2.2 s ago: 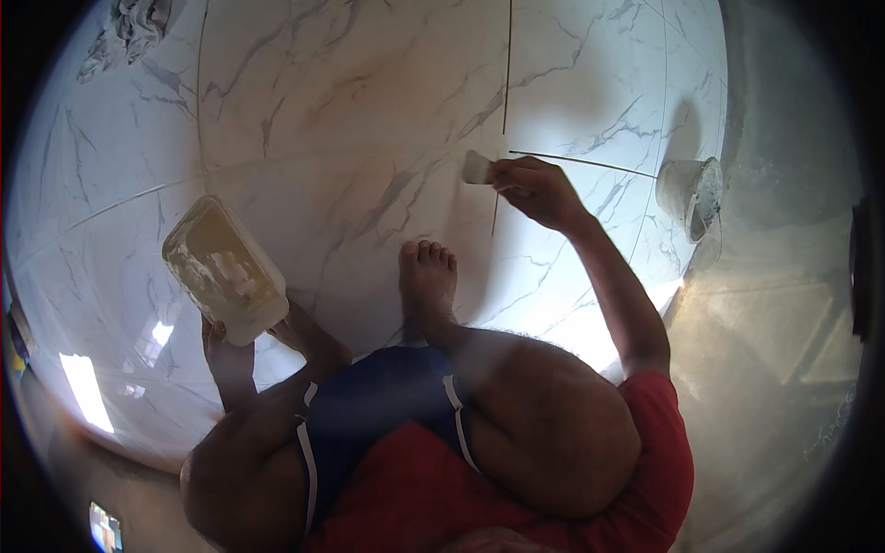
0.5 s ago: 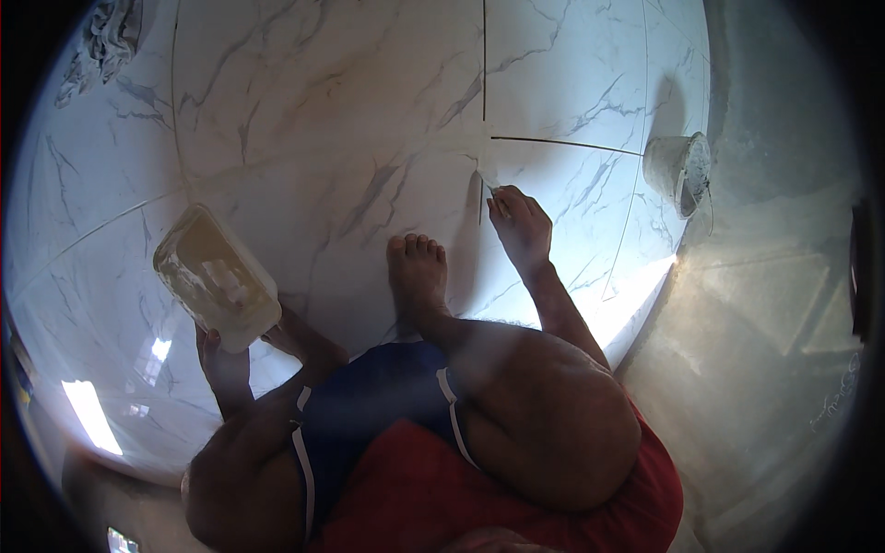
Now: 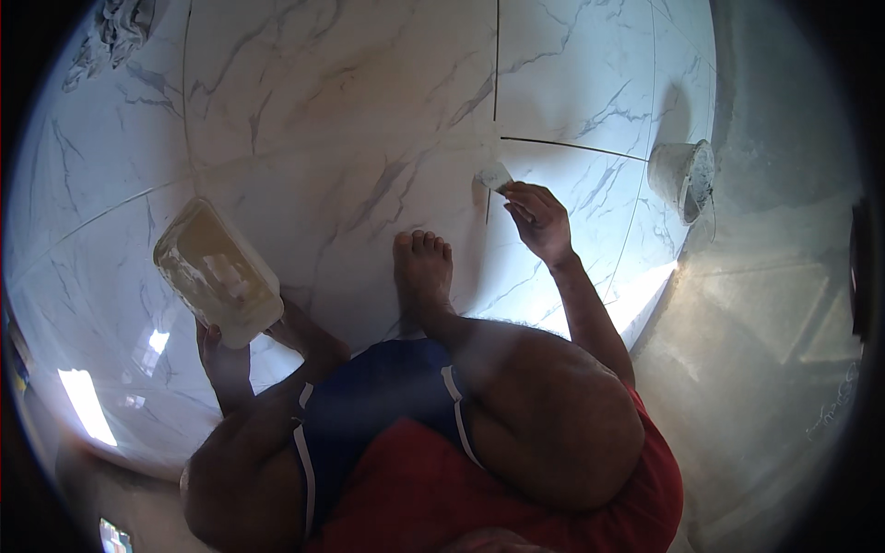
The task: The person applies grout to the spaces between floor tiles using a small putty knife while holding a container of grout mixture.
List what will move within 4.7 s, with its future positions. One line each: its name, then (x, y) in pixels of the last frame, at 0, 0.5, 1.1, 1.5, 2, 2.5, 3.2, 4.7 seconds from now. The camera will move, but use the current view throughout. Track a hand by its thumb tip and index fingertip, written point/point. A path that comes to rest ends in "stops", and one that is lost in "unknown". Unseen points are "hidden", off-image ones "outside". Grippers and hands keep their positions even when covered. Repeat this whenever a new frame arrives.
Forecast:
small putty knife: (503, 187) (480, 160) (514, 131) (500, 212) (493, 219) (494, 160) (523, 175) (506, 286)
left hand: (207, 325)/(207, 293) (208, 329)/(208, 294) (207, 327)/(208, 290) (206, 325)/(211, 288) (211, 325)/(207, 294) (206, 327)/(208, 290) (204, 325)/(210, 290) (202, 326)/(211, 274)
right hand: (510, 206)/(511, 195) (488, 180)/(489, 170) (513, 142)/(522, 135) (499, 227)/(506, 218) (490, 234)/(497, 230) (496, 179)/(501, 165) (524, 185)/(532, 182) (508, 286)/(514, 280)

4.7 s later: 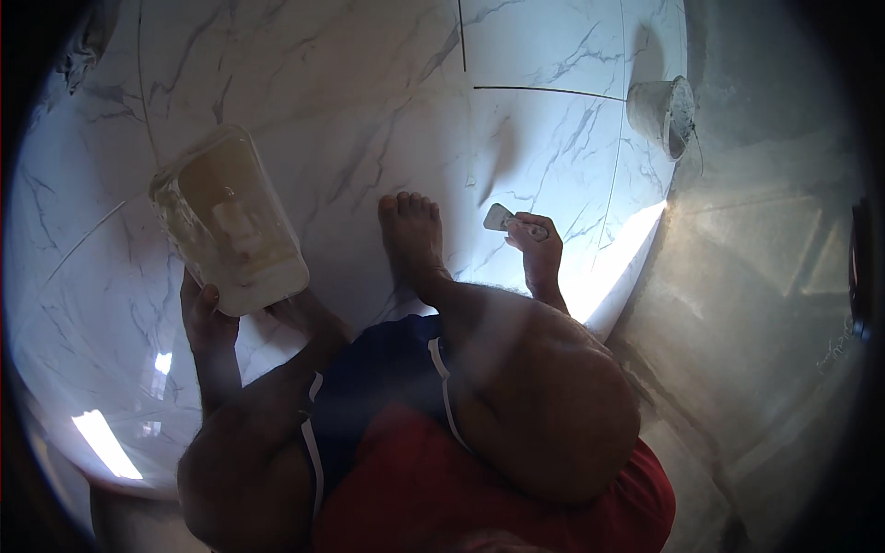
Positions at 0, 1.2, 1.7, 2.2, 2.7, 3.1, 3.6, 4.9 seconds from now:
translucent plastic grout container: (228, 221) (219, 231) (218, 229) (215, 229) (218, 228) (218, 229) (219, 227) (154, 124)
small putty knife: (512, 223) (471, 30) (497, 194) (485, 81) (499, 129) (491, 35) (481, 67) (509, 42)
left hand: (205, 289)/(210, 240) (208, 290)/(205, 255) (203, 288)/(204, 252) (207, 286)/(202, 256) (201, 292)/(203, 249) (207, 290)/(205, 252) (210, 290)/(204, 250) (128, 188)/(123, 157)
right hand: (514, 222)/(519, 217) (469, 12)/(482, 20) (483, 195)/(493, 198) (484, 69)/(494, 76) (483, 133)/(495, 138) (479, 27)/(489, 32) (489, 51)/(494, 55) (515, 51)/(524, 40)

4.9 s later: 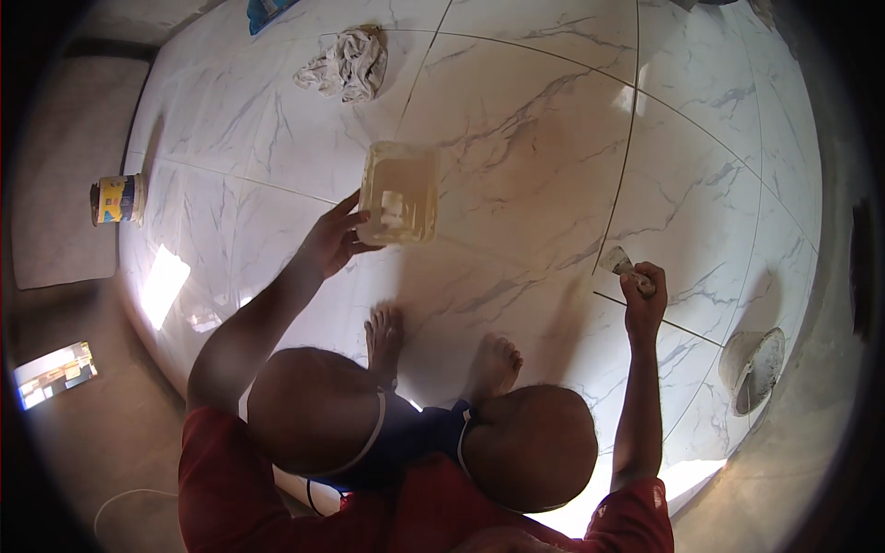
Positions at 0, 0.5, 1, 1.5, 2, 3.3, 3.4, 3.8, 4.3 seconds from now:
translucent plastic grout container: (400, 194) (394, 72) (403, 47) (408, 39) (418, 38) (409, 57) (405, 62) (393, 81) (361, 170)
small putty knife: (626, 270) (607, 257) (603, 291) (606, 283) (611, 284) (615, 277) (608, 265) (530, 98) (443, 35)
left hand: (367, 214)/(371, 191) (370, 82)/(374, 70) (380, 55)/(387, 37) (395, 42)/(399, 27) (399, 42)/(410, 35) (393, 64)/(395, 50) (388, 73)/(392, 55) (368, 97)/(372, 83) (332, 190)/(344, 179)
right hand: (627, 278)/(638, 271) (608, 266)/(624, 251) (601, 302)/(613, 287) (603, 292)/(615, 278) (608, 295)/(621, 280) (613, 286)/(624, 271) (607, 274)/(618, 257) (528, 106)/(531, 89) (447, 39)/(441, 30)

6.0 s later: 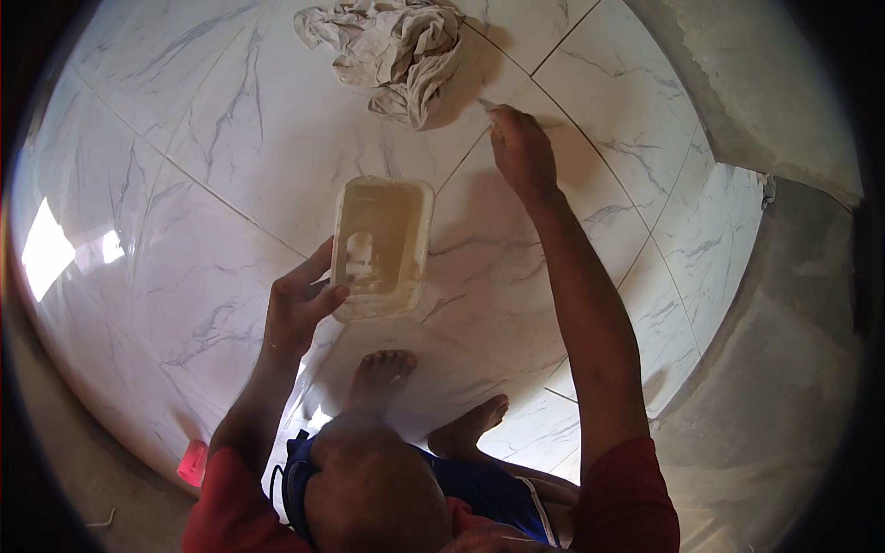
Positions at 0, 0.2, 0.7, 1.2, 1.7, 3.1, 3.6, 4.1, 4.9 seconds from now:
translucent plastic grout container: (382, 249) (390, 216) (416, 178) (425, 172) (445, 161) (451, 160) (450, 159) (428, 165) (395, 214)
small putty knife: (491, 109) (455, 188) (518, 202) (512, 213) (500, 198) (504, 199) (505, 201) (503, 193) (511, 157)
left hand: (345, 294)/(336, 243) (352, 254)/(342, 203) (388, 202)/(380, 160) (404, 199)/(402, 148) (418, 201)/(425, 150) (425, 204)/(441, 154) (421, 202)/(437, 152) (400, 190)/(389, 147) unknown
right hand: (493, 134)/(494, 119) (465, 207)/(459, 193) (526, 209)/(532, 202) (513, 222)/(522, 213) (494, 208)/(507, 195) (501, 209)/(513, 198) (501, 208)/(513, 198) (505, 199)/(519, 190) (523, 151)/(533, 150)

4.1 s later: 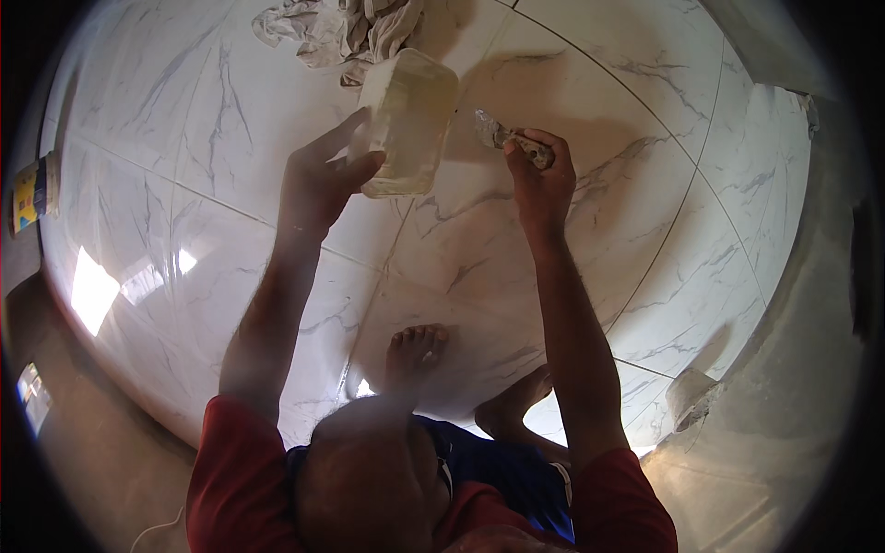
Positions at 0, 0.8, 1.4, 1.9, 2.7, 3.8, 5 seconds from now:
translucent plastic grout container: (407, 124) (383, 184) (369, 227) (372, 228) (292, 241) (611, 335) (615, 327)
small putty knife: (507, 138) (509, 96) (472, 92) (532, 39) (434, 163) (644, 403) (611, 372)
right hand: (510, 144)/(526, 132) (519, 87)/(533, 84) (475, 85)/(487, 65) (527, 40)/(539, 23) (448, 199)/(441, 177) (634, 411)/(651, 406) (609, 376)/(620, 368)

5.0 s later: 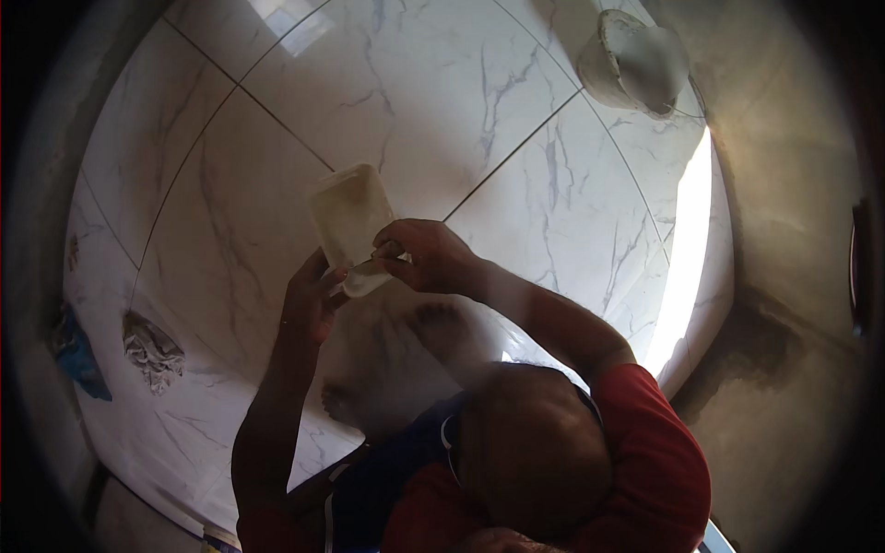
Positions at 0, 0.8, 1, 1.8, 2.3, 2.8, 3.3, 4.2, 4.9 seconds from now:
translucent plastic grout container: (355, 225) (313, 202) (294, 187) (224, 119) (216, 108) (217, 102) (219, 112) (235, 130) (250, 144)
small putty knife: (376, 264) (351, 214) (359, 167) (401, 158) (401, 161) (407, 162) (409, 165) (421, 168) (424, 174)
left hand: (340, 268)/(336, 244) (305, 234)/(306, 215) (286, 218)/(283, 200) (223, 126)/(199, 115) (219, 108)/(195, 96) (217, 103)/(193, 96) (220, 116)/(196, 102) (236, 138)/(211, 117) (251, 152)/(228, 128)
right hand: (385, 266)/(383, 247) (362, 222)/(360, 200) (379, 163)/(383, 148) (429, 146)/(426, 142) (431, 149)/(428, 146) (437, 151)/(434, 148) (439, 153)/(437, 150) (453, 158)/(448, 155) (456, 165)/(451, 160)

